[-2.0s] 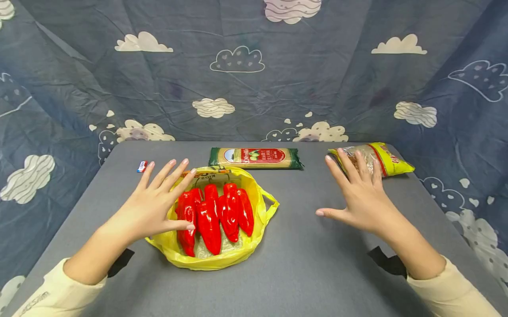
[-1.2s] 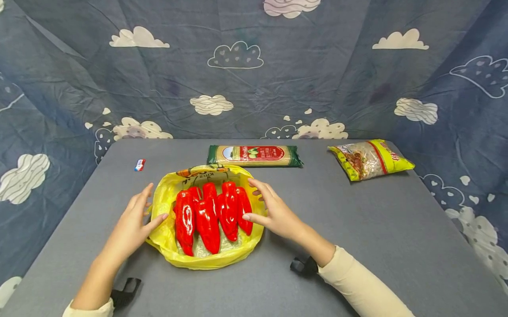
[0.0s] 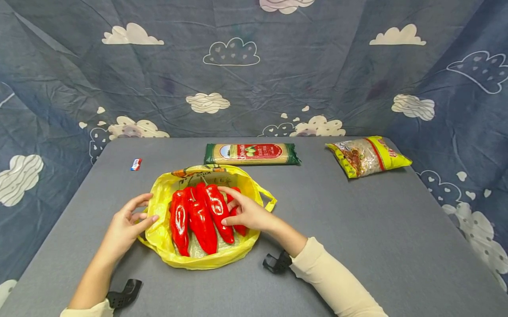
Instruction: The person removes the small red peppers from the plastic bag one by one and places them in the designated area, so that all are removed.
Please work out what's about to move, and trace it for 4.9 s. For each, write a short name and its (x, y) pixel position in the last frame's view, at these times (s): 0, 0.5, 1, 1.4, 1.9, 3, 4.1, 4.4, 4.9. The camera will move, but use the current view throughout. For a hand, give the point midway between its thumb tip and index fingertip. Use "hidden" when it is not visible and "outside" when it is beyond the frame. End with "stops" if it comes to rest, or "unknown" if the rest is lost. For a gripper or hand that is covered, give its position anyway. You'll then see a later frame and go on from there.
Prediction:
red pepper: (219, 211) (224, 207) (271, 187) (294, 203) stops
red pepper: (202, 226) (202, 226) (202, 226) (202, 226) (202, 226) (202, 226) (204, 227) (221, 214) (301, 195)
right hand: (228, 204) (233, 203) (282, 188) (303, 199) (304, 201) (222, 218) (210, 222) (230, 209) (310, 189)

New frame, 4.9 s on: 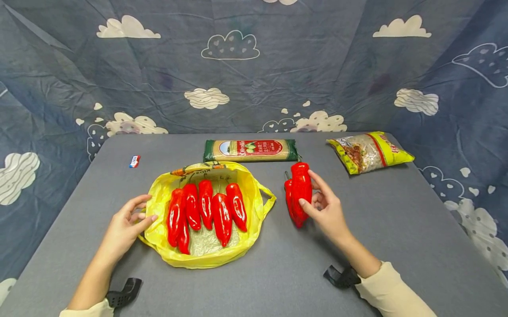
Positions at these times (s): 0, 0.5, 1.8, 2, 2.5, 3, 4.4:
red pepper: (302, 192) (312, 202) stops
red pepper: (175, 217) (175, 217) (175, 217) (175, 217) (175, 217) (177, 216) (315, 188)
right hand: (311, 186) (320, 193) (250, 186) (218, 197) (186, 208) (179, 210) (320, 185)

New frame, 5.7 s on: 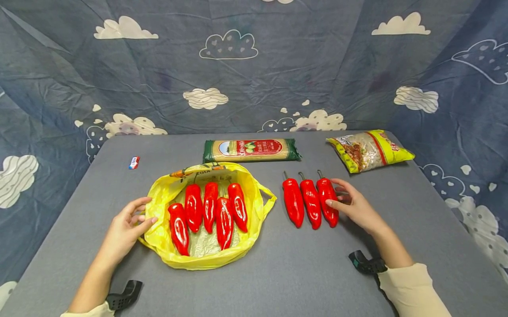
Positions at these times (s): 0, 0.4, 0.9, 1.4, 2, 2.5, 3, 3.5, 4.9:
red pepper: (237, 207) (237, 207) (237, 207) (237, 205) (237, 206) (240, 203) (311, 187) (347, 195) hidden
right hand: (334, 189) (312, 180) (256, 198) (243, 203) (241, 203) (249, 203) (321, 188) (356, 191) (319, 185)

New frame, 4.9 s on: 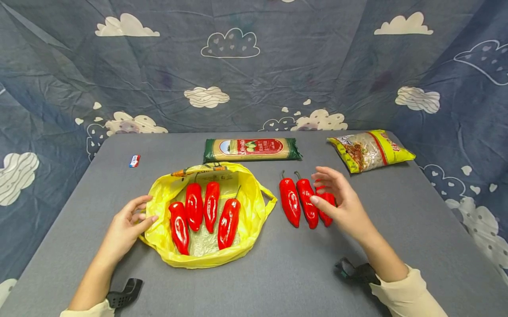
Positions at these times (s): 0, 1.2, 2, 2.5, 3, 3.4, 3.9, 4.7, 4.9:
red pepper: (229, 224) (227, 219) (228, 224) (225, 227) (260, 216) (303, 237) (312, 250) (316, 263) (316, 263)
right hand: (320, 184) (238, 208) (233, 213) (230, 213) (267, 196) (308, 217) (313, 230) (305, 213) (282, 201)

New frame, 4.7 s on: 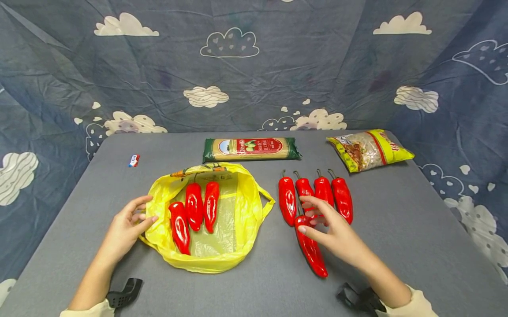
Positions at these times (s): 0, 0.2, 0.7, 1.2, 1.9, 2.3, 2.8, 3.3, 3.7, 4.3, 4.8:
red pepper: (211, 206) (211, 206) (211, 206) (211, 207) (218, 213) (238, 207) (319, 212) (336, 244) (332, 244) (328, 226) (328, 226)
right hand: (305, 212) (282, 200) (227, 199) (215, 201) (219, 208) (244, 205) (326, 211) (342, 237) (337, 237) (337, 227) (267, 196)

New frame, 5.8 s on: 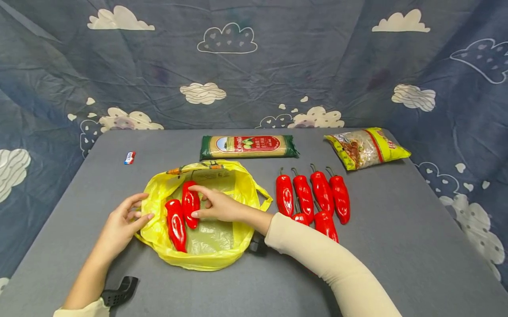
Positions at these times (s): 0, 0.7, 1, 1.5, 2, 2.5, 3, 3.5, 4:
red pepper: (190, 204) (195, 209) (200, 216) (237, 197) (330, 208) (353, 241) (347, 239) (346, 233) (346, 233)
right hand: (198, 200) (197, 212) (202, 219) (243, 205) (336, 208) (356, 237) (350, 235) (344, 207) (249, 191)

